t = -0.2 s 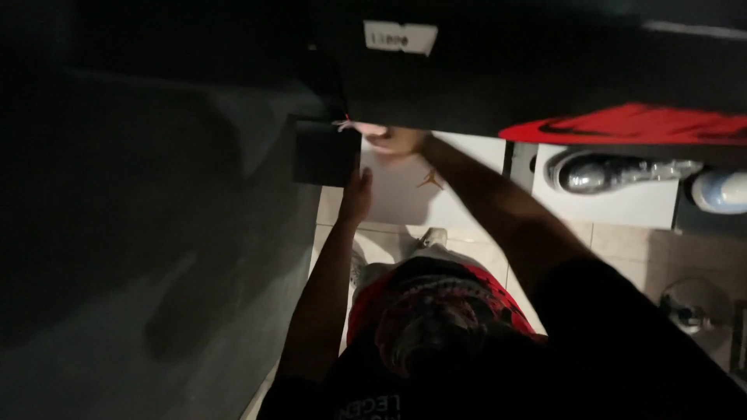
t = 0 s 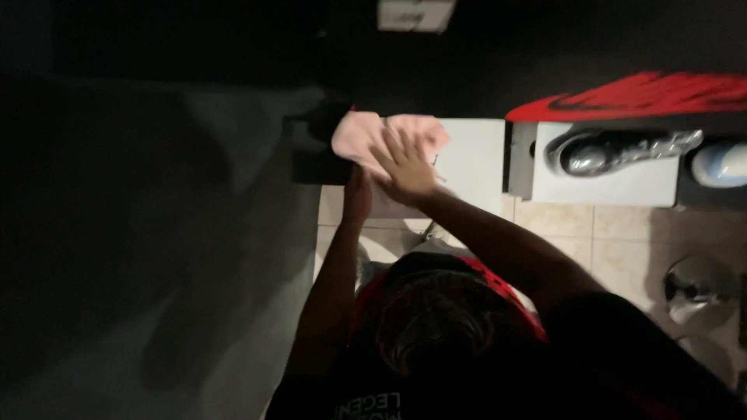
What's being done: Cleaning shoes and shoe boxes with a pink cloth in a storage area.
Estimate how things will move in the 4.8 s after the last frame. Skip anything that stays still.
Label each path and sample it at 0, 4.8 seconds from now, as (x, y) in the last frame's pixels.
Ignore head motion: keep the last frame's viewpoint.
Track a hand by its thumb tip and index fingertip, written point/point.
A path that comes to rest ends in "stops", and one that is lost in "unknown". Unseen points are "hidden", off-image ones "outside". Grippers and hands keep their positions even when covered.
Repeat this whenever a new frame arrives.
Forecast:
pink cloth: (385, 140) (453, 184)
white shoe box with gold Jumpman logo: (434, 167) (417, 178)
left hand: (363, 173)/(362, 157) (354, 158)/(347, 153)
right hand: (385, 189)/(379, 160) (426, 207)/(439, 188)

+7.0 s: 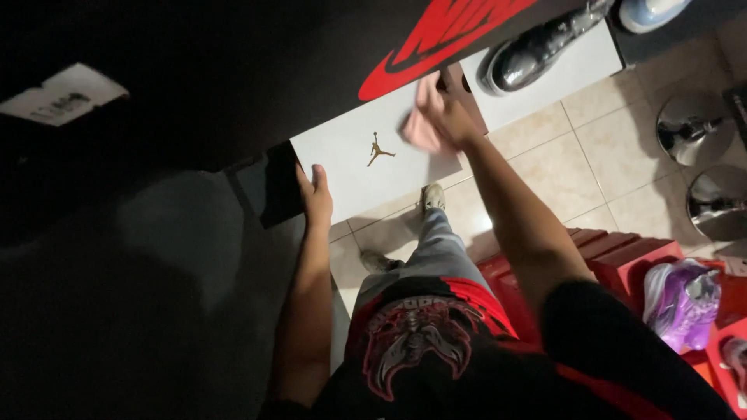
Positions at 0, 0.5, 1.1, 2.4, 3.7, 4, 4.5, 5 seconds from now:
pink cloth: (425, 119) (394, 190) (410, 179) (456, 156) (426, 164) (357, 213) (355, 206) (342, 189)
white shoe box with gold Jumpman logo: (378, 152) (383, 145) (384, 145) (380, 145) (378, 141) (380, 139) (361, 150) (379, 144)
left hand: (319, 168)/(300, 162) (328, 160)/(306, 157) (332, 161)/(308, 159) (333, 163)/(305, 161) (333, 161)/(303, 153) (335, 161)/(305, 154) (396, 255)/(377, 212) (343, 206)/(334, 197)
right hand: (426, 103)/(439, 83) (416, 171)/(388, 185) (430, 165)/(405, 172) (471, 143)/(470, 140) (434, 158)/(425, 158) (354, 195)/(378, 203) (380, 183)/(337, 199) (390, 176)/(407, 121)

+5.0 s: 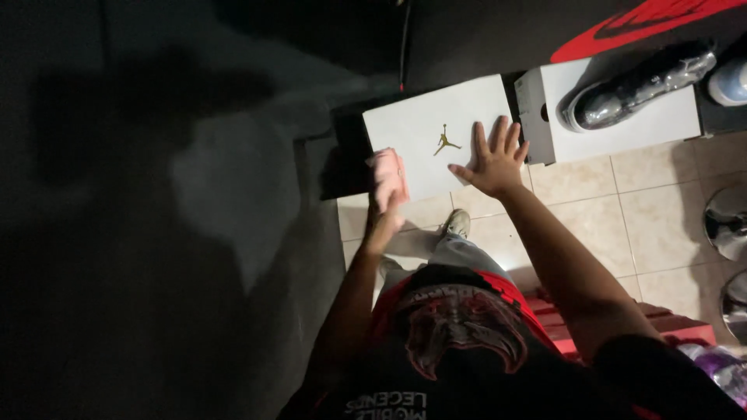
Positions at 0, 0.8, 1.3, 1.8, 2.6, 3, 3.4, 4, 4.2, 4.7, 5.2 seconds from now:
pink cloth: (389, 177) (357, 138) (353, 138) hidden hidden (427, 136) (422, 138) (356, 145) (405, 163) (416, 178) (403, 184)
white shoe box with gold Jumpman logo: (442, 139) (440, 141) (449, 139) (456, 144) (455, 141) (443, 140) (430, 141) stops
left hand: (386, 192)/(378, 184) (363, 141)/(355, 111) (373, 159)/(360, 119) (457, 68)/(447, 70) (473, 78)/(465, 73) (445, 157)/(439, 121) (372, 178)/(359, 167) (375, 185)/(370, 176) (375, 188)/(376, 187) (374, 185)/(363, 176) (372, 188)/(367, 179)
right hand: (447, 170)/(475, 123) (447, 169)/(475, 122) (454, 170)/(482, 124) (454, 170)/(479, 124) (457, 163)/(485, 121) (468, 160)/(494, 125) (427, 140)/(427, 120) (369, 145)/(368, 120) (415, 178)/(409, 165) (423, 184)/(418, 156) (412, 193)/(405, 163)

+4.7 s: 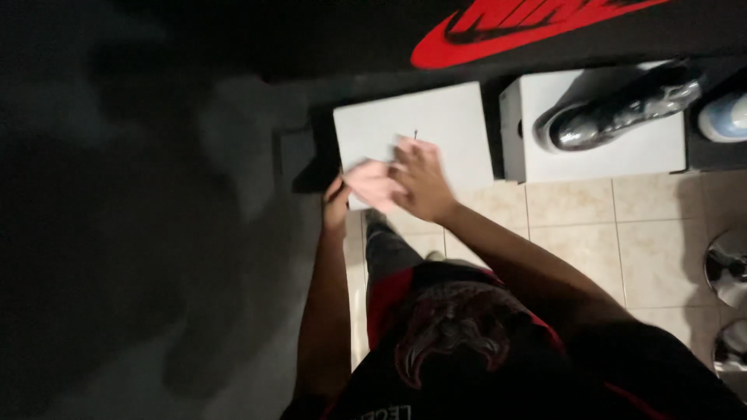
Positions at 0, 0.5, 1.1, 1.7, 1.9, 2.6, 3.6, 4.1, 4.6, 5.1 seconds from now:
pink cloth: (388, 177) (374, 182) (407, 190) (571, 91) (510, 115) (407, 60) (362, 91) (406, 76) (349, 55) (361, 40)
white shoe box with gold Jumpman logo: (414, 145) (412, 147) (413, 147) (419, 140) (414, 125) (391, 125) (396, 133) (390, 134) (391, 117) (390, 101)
left hand: (351, 181)/(343, 171) (350, 184)/(346, 175) (349, 185)/(344, 170) (324, 146)/(309, 122) (318, 90)/(310, 77) (296, 59)/(300, 53) (292, 59)/(296, 57) (295, 65)/(295, 71) (288, 52)/(293, 50) (286, 31)/(291, 27)
right hand: (394, 184)/(392, 155) (383, 192)/(377, 160) (414, 201)/(399, 179) (562, 120)/(587, 96) (513, 136)/(537, 107) (390, 52)/(395, 50) (375, 89)/(375, 93) (439, 51)/(467, 30) (415, 37)/(418, 34) (379, 40)/(389, 26)

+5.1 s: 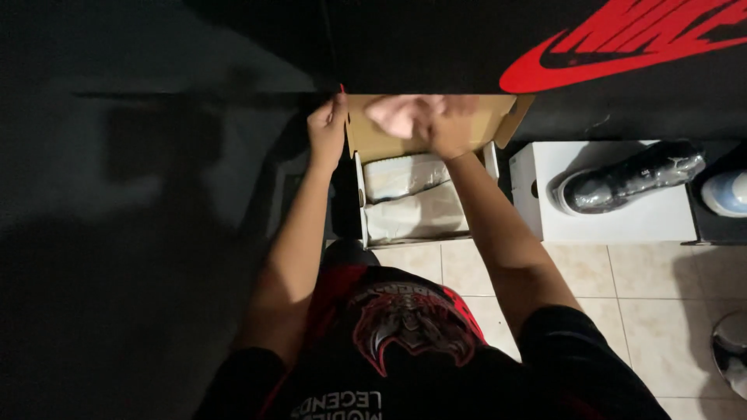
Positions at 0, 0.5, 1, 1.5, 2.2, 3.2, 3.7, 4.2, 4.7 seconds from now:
pink cloth: (403, 115) (398, 135) (379, 135) (459, 136) (538, 158) (453, 282) (553, 354) outside outside
white shoe box with gold Jumpman logo: (428, 173) (424, 175) (430, 182) (438, 187) (460, 184) (453, 197) stops
plastic-wrapped white sneaker with blue laces: (407, 176) (407, 176) (407, 176) (425, 173) (438, 182) (384, 256) (503, 298) (602, 338) (698, 350)
left hand: (339, 100)/(344, 98) (338, 102)/(343, 116) (345, 114)/(353, 121) (442, 185)/(439, 169) (437, 185)/(430, 168) (348, 267)/(353, 247) (423, 278)/(446, 269) (562, 295)/(590, 296) (706, 305)/(715, 301)
right hand: (420, 117)/(432, 106) (395, 136)/(393, 134) (378, 146)/(382, 143) (474, 120)/(481, 136) (552, 158)/(555, 121) (465, 274)/(463, 257) (522, 385)/(579, 351) outside outside

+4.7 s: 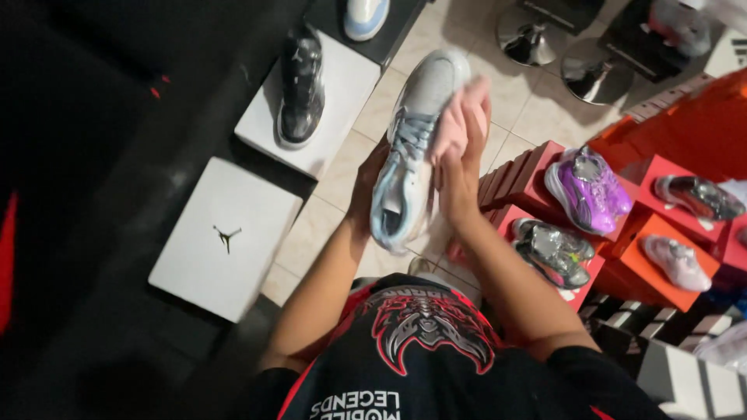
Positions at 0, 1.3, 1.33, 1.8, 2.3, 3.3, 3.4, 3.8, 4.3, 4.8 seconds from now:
pink cloth: (461, 119) (412, 91) (401, 103) (397, 107) (369, 125) (343, 78) (349, 120) (350, 122) (376, 146) (368, 160)
plastic-wrapped white sneaker with blue laces: (417, 149) (406, 179) (403, 184) (392, 184) (393, 152) (346, 108) (336, 90) (339, 89) (356, 103) (371, 109)
left hand: (363, 151)/(374, 134) (367, 178)/(367, 186) (366, 176)/(371, 167) (355, 191)/(370, 156) (349, 177)/(360, 144) (317, 135)/(333, 117) (301, 131)/(315, 111) (309, 134)/(306, 110) (324, 147)/(322, 120) (346, 166)/(339, 139)
right hand: (439, 147)/(471, 104) (402, 118)/(409, 90) (385, 136)/(388, 102) (390, 142)/(402, 101) (367, 163)/(367, 124) (347, 137)/(333, 100) (340, 170)/(324, 138) (333, 176)/(319, 144) (371, 192)/(363, 163) (358, 195)/(347, 171)

